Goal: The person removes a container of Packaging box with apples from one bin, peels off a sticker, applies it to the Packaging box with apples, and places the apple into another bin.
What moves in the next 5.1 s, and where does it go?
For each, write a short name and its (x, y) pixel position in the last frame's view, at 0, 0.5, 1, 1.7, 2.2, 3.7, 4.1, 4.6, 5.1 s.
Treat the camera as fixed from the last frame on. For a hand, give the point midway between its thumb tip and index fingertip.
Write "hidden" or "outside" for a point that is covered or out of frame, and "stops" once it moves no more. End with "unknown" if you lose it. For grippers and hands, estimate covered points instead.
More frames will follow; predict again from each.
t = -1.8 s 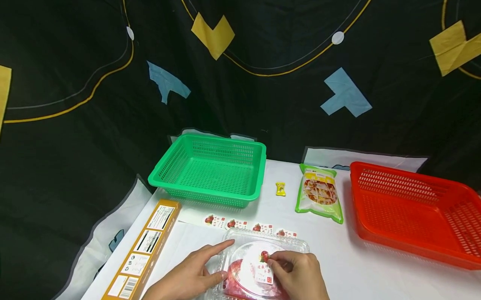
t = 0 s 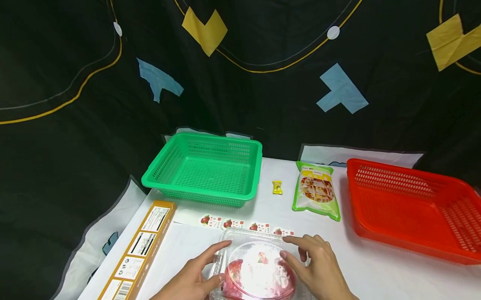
clear plastic box of apples: (261, 269) (262, 263) (265, 255) (271, 247) (283, 237) (332, 199) (345, 196) (364, 193) (384, 195)
white fruit label sticker: (262, 264) (263, 257) (265, 247) (269, 237) (282, 226) (329, 186) (342, 184) (361, 180) (382, 181)
left hand: (223, 257) (222, 250) (224, 241) (226, 231) (237, 221) (284, 182) (297, 178) (315, 174) (336, 175)
right hand: (275, 247) (315, 236) (346, 235) (372, 237) stops

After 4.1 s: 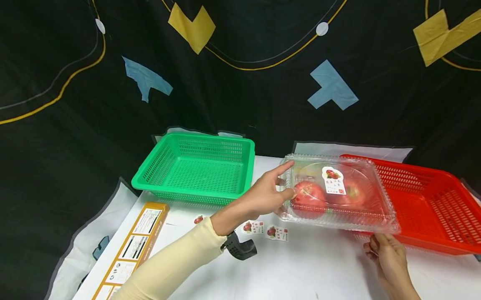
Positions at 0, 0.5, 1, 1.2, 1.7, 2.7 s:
clear plastic box of apples: (337, 193) (355, 189) (375, 190) (381, 191) (396, 191) (412, 195)
white fruit label sticker: (334, 181) (352, 176) (372, 177) (378, 178) (391, 178) (410, 183)
left hand: (289, 176) (307, 171) (327, 172) (334, 172) (346, 172) (367, 176)

